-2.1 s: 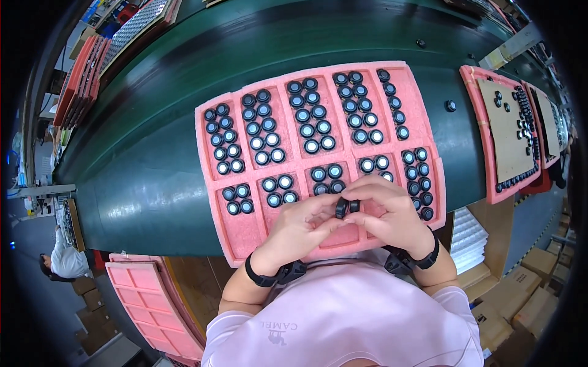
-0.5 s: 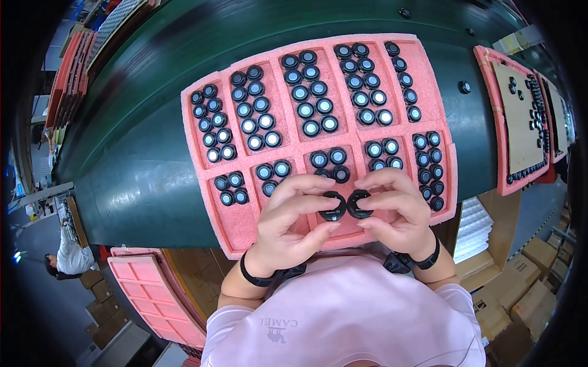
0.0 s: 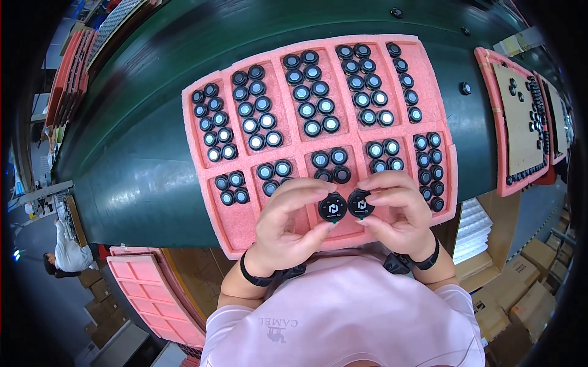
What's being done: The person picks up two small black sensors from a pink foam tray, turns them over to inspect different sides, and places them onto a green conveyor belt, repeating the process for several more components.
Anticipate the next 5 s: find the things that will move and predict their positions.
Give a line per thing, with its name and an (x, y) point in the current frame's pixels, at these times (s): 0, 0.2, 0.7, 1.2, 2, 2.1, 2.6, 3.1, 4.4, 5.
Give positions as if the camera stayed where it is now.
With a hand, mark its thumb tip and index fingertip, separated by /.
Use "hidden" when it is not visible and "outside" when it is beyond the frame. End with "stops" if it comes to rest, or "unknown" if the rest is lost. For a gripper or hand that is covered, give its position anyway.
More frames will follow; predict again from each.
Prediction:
small round black sensor: (332, 208) (333, 207) (334, 209) (334, 210) (332, 215) (325, 215) (239, 228) (237, 221) (231, 213) (231, 213)
small round black sensor: (361, 205) (361, 204) (362, 202) (363, 204) (355, 211) (348, 212) (256, 225) (250, 217) (247, 212) (247, 212)
small round black sensor: (397, 13) (397, 13) (397, 13) (397, 13) (397, 13) (397, 13) (397, 13) (397, 13) (397, 13) (270, 12)
small round black sensor: (465, 31) (465, 31) (465, 31) (465, 31) (465, 31) (465, 31) (465, 31) (465, 31) (465, 31) outside
left hand: (333, 223)/(324, 193) (333, 223)/(329, 202) (330, 215)/(332, 197) (334, 219)/(335, 198) (336, 219)/(334, 205) (329, 221)/(327, 205) (239, 233)/(236, 225) (235, 227)/(232, 224) (260, 38)/(257, 40) (270, 28)/(268, 24)
right hand: (358, 221)/(369, 199) (358, 222)/(368, 200) (361, 212)/(363, 192) (359, 213)/(361, 196) (357, 218)/(360, 204) (351, 218)/(352, 203) (272, 229)/(261, 220) (265, 224)/(259, 217) (410, 15)/(410, 10) (379, 16)/(381, 9)

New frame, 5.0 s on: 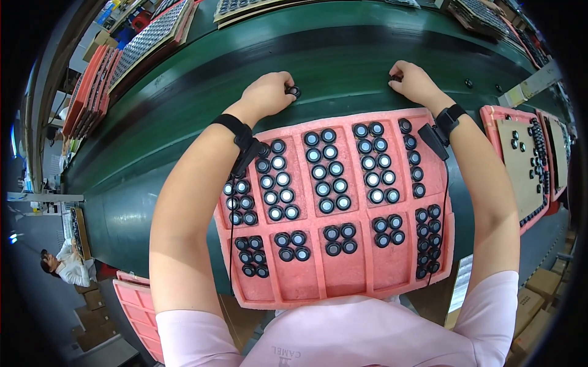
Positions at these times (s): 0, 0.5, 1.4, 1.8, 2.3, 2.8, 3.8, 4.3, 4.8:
small round black sensor: (294, 92) (277, 97) (251, 266) (259, 266) (257, 257) (250, 253) (256, 250) stops
small round black sensor: (395, 79) (412, 161) (404, 282) (408, 278) hidden hidden hidden hidden hidden
left hand: (290, 94)/(288, 88) (279, 113)/(281, 95) (269, 309)/(258, 280) (279, 308)/(267, 279) (275, 302)/(265, 276) (263, 298)/(254, 273) (273, 280)/(264, 267) stops
right hand: (392, 83)/(394, 73) (399, 152)/(394, 140) (392, 266)/(395, 249) (404, 260)/(404, 246) (525, 117)/(518, 95) unknown

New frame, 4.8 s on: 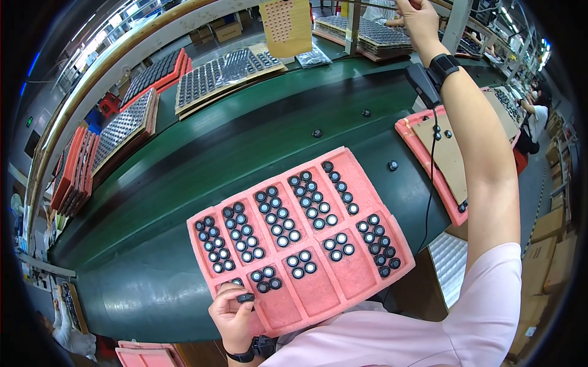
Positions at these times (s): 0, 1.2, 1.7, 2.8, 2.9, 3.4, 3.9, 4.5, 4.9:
small round black sensor: (245, 297) (240, 301) (254, 299) (283, 297) (284, 298) (286, 295) stops
small round black sensor: (317, 133) (286, 140) (375, 180) (306, 289) (305, 287) (309, 286) (307, 286) (311, 286) (306, 289)
left hand: (255, 299)/(246, 292) (244, 303)/(238, 296) (260, 301)/(250, 293) (290, 302)/(280, 290) (291, 302)/(281, 290) (291, 305)/(276, 286) (296, 306)/(286, 294) stops
right hand: outside (298, 144)/(292, 140) (367, 186)/(367, 178) (304, 299)/(300, 285) (305, 299)/(300, 284) (309, 298)/(307, 281) (309, 298)/(307, 283) (310, 292)/(304, 282) (305, 297)/(301, 283)

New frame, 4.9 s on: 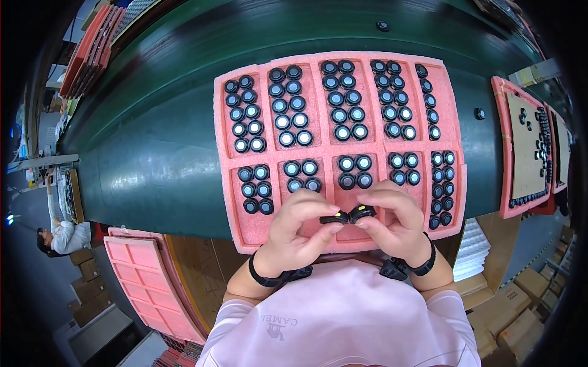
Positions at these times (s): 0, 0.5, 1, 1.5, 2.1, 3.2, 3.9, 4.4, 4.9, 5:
small round black sensor: (334, 218) (318, 227) (256, 231) (254, 220) hidden (252, 221) stops
small round black sensor: (362, 214) (338, 222) (270, 231) (267, 222) stops
small round black sensor: (382, 26) (382, 26) (382, 26) (382, 26) (382, 26) (297, 33) (251, 52) (313, 223) (333, 214) (334, 216)
small round black sensor: (480, 114) (480, 114) (480, 114) (480, 114) (480, 114) (479, 116) (480, 156) (358, 223) (364, 212) (365, 213)
left hand: (337, 225)/(335, 208) (321, 230)/(317, 219) (252, 237)/(253, 229) (249, 231)/(252, 226) (254, 219)/(255, 210) (302, 32)/(305, 22) (270, 56)/(269, 38) (326, 237)/(323, 219) (343, 232)/(343, 211) (342, 231)/(341, 206)
right hand: (354, 224)/(359, 203) (337, 230)/(337, 213) (285, 241)/(278, 230) (279, 231)/(274, 221) outside (479, 114)/(485, 104) (482, 160)/(481, 139) (357, 232)/(357, 216) (361, 231)/(365, 210) (361, 231)/(368, 208)

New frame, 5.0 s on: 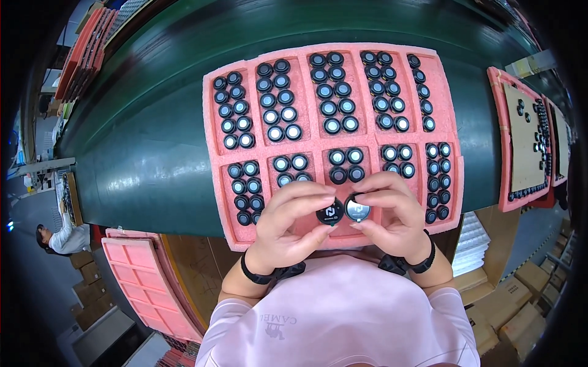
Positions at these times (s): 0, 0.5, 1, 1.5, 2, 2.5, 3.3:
small round black sensor: (330, 211) (331, 204) (333, 213) (332, 212) (336, 217) (253, 238) (240, 239)
small round black sensor: (357, 207) (357, 202) (360, 210) (360, 207) (358, 208) (293, 231) (261, 234)
left hand: (333, 226)/(331, 200) (332, 225)/(329, 200) (323, 220)/(332, 200) (332, 222)/(333, 200) (336, 220)/(343, 209) (265, 240)/(260, 228) (245, 242)/(244, 237)
right hand: (353, 225)/(359, 201) (356, 222)/(361, 199) (356, 218)/(358, 201) (351, 220)/(357, 201) (353, 220)/(361, 203) (300, 237)/(293, 226) (276, 245)/(268, 236)

